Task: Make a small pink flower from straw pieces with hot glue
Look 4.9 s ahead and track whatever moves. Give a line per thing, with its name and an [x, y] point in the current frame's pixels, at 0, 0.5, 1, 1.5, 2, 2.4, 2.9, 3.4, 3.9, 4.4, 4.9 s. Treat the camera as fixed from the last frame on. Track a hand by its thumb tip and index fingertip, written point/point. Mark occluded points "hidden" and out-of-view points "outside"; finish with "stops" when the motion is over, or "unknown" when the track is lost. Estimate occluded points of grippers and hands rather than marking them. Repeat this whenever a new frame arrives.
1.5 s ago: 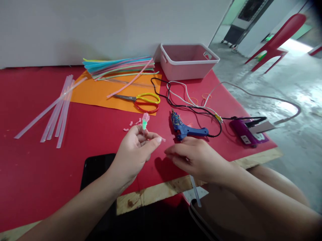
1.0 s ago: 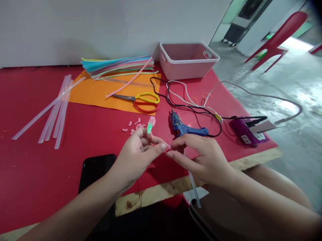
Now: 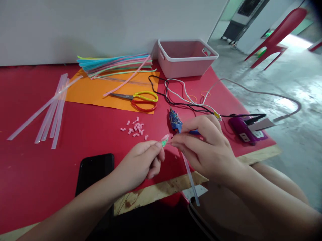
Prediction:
pink flower with green base on wire stem: [165, 140] [167, 142] [169, 143] [169, 142] [168, 141] [172, 147] [176, 152] [174, 154] [175, 157] [174, 150] [173, 149]
left hand: [163, 142]/[162, 161] [165, 144]/[162, 163] [167, 147]/[166, 151] [168, 148]/[166, 150] [165, 146]/[166, 150] [168, 153]/[167, 155] [171, 156]/[172, 160] [172, 154]/[173, 163] [173, 157]/[172, 167] [172, 153]/[173, 163] [172, 148]/[171, 163]
right hand: [178, 140]/[174, 144] [178, 144]/[174, 144] [180, 142]/[179, 146] [181, 142]/[179, 143] [180, 145]/[181, 145] [174, 154]/[173, 139] [178, 155]/[176, 143] [184, 150]/[175, 153] [189, 153]/[179, 156] [195, 150]/[182, 146] [194, 137]/[185, 136]

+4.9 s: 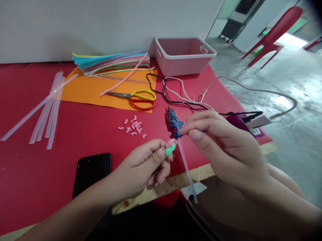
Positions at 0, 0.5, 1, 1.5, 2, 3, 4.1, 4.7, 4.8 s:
pink flower with green base on wire stem: [171, 147] [161, 136] [143, 122] [149, 124] [150, 125] [156, 129] stops
blue hot glue gun: [176, 124] [176, 124] [176, 124] [176, 124] [206, 126] [211, 137] [215, 137] [213, 139] [213, 140]
left hand: [170, 146]/[169, 161] [161, 137]/[163, 151] [144, 128]/[148, 132] [148, 129]/[152, 137] [148, 129]/[151, 139] [154, 132]/[156, 143] [154, 131]/[157, 145] [151, 130]/[155, 144] [150, 130]/[154, 145]
right hand: [191, 135]/[182, 135] [194, 128]/[191, 135] [177, 142]/[191, 157] [195, 135]/[183, 121] [199, 135]/[195, 132] [204, 144]/[201, 142] [208, 144]/[208, 144] [208, 145]/[202, 142] [208, 147]/[202, 142]

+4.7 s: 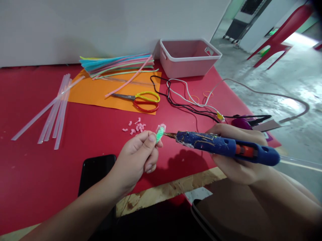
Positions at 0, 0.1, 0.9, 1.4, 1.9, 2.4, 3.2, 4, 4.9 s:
pink flower with green base on wire stem: [160, 132] [161, 132] [124, 107] [109, 105] [125, 113] [124, 114] [119, 113] stops
blue hot glue gun: [221, 145] [221, 146] [185, 136] [203, 132] stops
small pink straw petal piece: hidden hidden hidden hidden [144, 127] [145, 126] [140, 123] [139, 121] [142, 124]
left hand: [156, 133]/[160, 147] [155, 133]/[159, 148] [129, 117]/[130, 121] [126, 115]/[124, 119] [139, 122]/[138, 124] [146, 125]/[140, 126] [141, 124]/[135, 124] [141, 124]/[135, 123] [143, 126]/[138, 125]
right hand: [215, 150]/[208, 146] [214, 152]/[208, 146] [175, 131]/[168, 129] [147, 131]/[147, 133] [150, 124]/[149, 128] [151, 124]/[145, 122] [150, 126]/[146, 122] [148, 130]/[145, 123] [146, 130]/[140, 126]

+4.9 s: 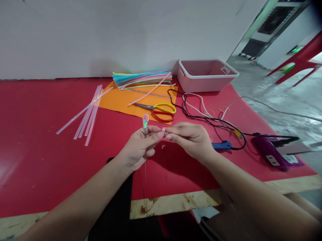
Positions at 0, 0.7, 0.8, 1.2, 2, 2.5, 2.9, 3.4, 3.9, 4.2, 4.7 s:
small pink straw petal piece: [164, 131] [161, 127] [160, 127] [161, 130] [162, 129] [165, 134] [167, 137] stops
left hand: [165, 132]/[158, 132] [164, 131]/[155, 129] [164, 131]/[155, 129] [163, 131]/[153, 132] [163, 132]/[153, 133] [169, 136]/[158, 136] [169, 136]/[157, 137] [169, 138]/[153, 137] [169, 138]/[153, 137] stops
right hand: [166, 137]/[162, 132] [176, 124]/[172, 132] [173, 126]/[169, 128] [213, 45]/[207, 60] [174, 119]/[170, 117] [171, 140]/[165, 136] [171, 138]/[169, 137] [173, 137]/[172, 139] [186, 135]/[181, 133] [206, 122]/[208, 127] [194, 122]/[200, 125]

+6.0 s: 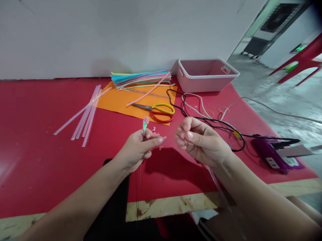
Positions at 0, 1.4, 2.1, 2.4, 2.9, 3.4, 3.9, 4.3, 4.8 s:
right hand: [187, 135]/[190, 133] [186, 126]/[191, 127] [175, 137]/[183, 132] [173, 141]/[175, 130] [180, 126]/[175, 130] [175, 134]/[167, 126] [181, 127]/[171, 118] [165, 141]/[165, 140] [170, 143]/[168, 145]

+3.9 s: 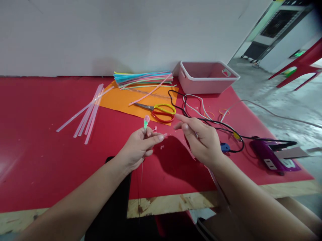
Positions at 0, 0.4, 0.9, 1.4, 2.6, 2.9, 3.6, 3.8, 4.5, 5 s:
pink flower with green base on wire stem: [146, 122] [148, 122] [148, 122] [162, 129] [167, 131] [168, 132] [169, 134] [169, 134] [171, 135] [172, 139]
small pink straw petal piece: [166, 135] [166, 139] [167, 141] [172, 130] [171, 133] [171, 133] [173, 132] [172, 132] hidden hidden
left hand: [166, 136]/[148, 136] [169, 140]/[150, 138] [168, 140]/[151, 139] [163, 135]/[163, 141] [166, 140]/[160, 142] [167, 141]/[161, 142] [169, 142]/[162, 144] [169, 142]/[162, 144] [169, 143]/[162, 145] [171, 146]/[164, 148]
right hand: [183, 127]/[174, 118] [168, 140]/[168, 139] [173, 142]/[171, 144] [177, 133]/[177, 134] [177, 134]/[175, 134] [177, 134]/[175, 134] [179, 134]/[175, 135] [179, 134]/[175, 134] [175, 137]/[172, 128] [178, 136]/[174, 132]

